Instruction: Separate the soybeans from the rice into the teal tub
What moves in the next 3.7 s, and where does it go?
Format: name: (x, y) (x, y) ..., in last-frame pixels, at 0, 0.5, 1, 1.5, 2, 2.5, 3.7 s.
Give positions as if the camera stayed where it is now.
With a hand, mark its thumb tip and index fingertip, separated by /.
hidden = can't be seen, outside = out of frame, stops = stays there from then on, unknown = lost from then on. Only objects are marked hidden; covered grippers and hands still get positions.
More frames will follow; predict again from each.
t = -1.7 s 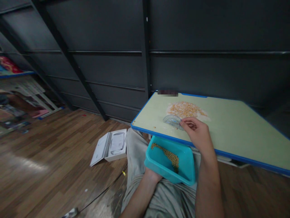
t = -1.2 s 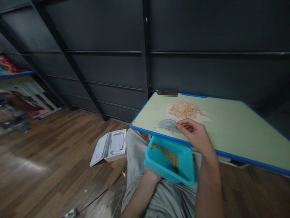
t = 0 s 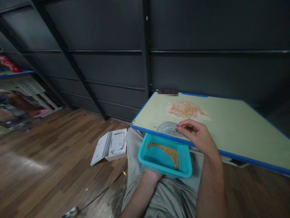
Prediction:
left hand: (153, 146)/(163, 141) (152, 145)/(163, 141) (153, 146)/(163, 140) (152, 146)/(163, 141) (149, 146)/(161, 141) (149, 146)/(161, 140) (151, 147)/(159, 148)
right hand: (178, 129)/(177, 128) (179, 124)/(178, 124) (178, 128)/(177, 127) (176, 130)/(176, 129) (177, 125)/(176, 125) (177, 125)/(176, 124) (173, 126)/(172, 126)

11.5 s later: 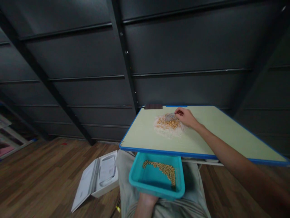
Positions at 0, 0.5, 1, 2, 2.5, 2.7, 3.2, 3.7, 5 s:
clear plastic protractor: (171, 117) (171, 116) (169, 116) (167, 118) (166, 119) (165, 119) (165, 118) (161, 123) (158, 127)
right hand: (177, 115)/(175, 115) (178, 114)/(175, 114) (174, 115)/(172, 116) (173, 116)/(171, 118) (172, 118)/(170, 119) (171, 119)/(169, 119) (171, 118)/(168, 118) (167, 121)/(163, 120) (164, 125)/(160, 123)

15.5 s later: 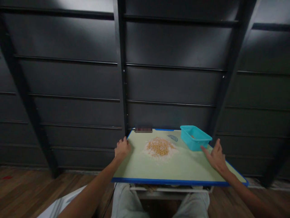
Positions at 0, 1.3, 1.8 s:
left hand: (128, 142)/(126, 140) (131, 143)/(126, 146) (128, 139)/(127, 138)
right hand: (202, 147)/(218, 140) (214, 150)/(215, 154) (207, 151)/(210, 155)

